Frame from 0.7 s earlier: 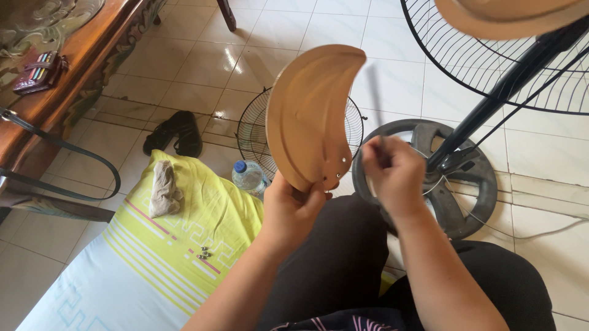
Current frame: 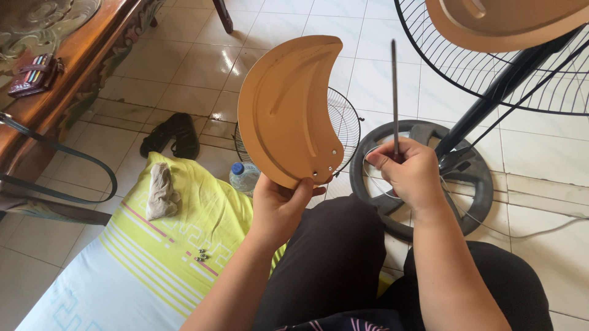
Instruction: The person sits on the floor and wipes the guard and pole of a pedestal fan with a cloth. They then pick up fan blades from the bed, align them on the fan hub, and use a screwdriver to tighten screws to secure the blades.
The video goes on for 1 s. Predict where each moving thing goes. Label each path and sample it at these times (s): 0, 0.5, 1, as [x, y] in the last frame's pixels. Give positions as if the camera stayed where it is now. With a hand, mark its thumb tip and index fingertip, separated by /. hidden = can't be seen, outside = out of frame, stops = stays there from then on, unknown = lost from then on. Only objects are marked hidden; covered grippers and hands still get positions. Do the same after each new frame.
left hand: [307, 177]/[306, 163] [312, 177]/[313, 160] [313, 162]/[308, 147]
right hand: [370, 154]/[374, 156] [372, 165]/[368, 162] [363, 163]/[361, 159]

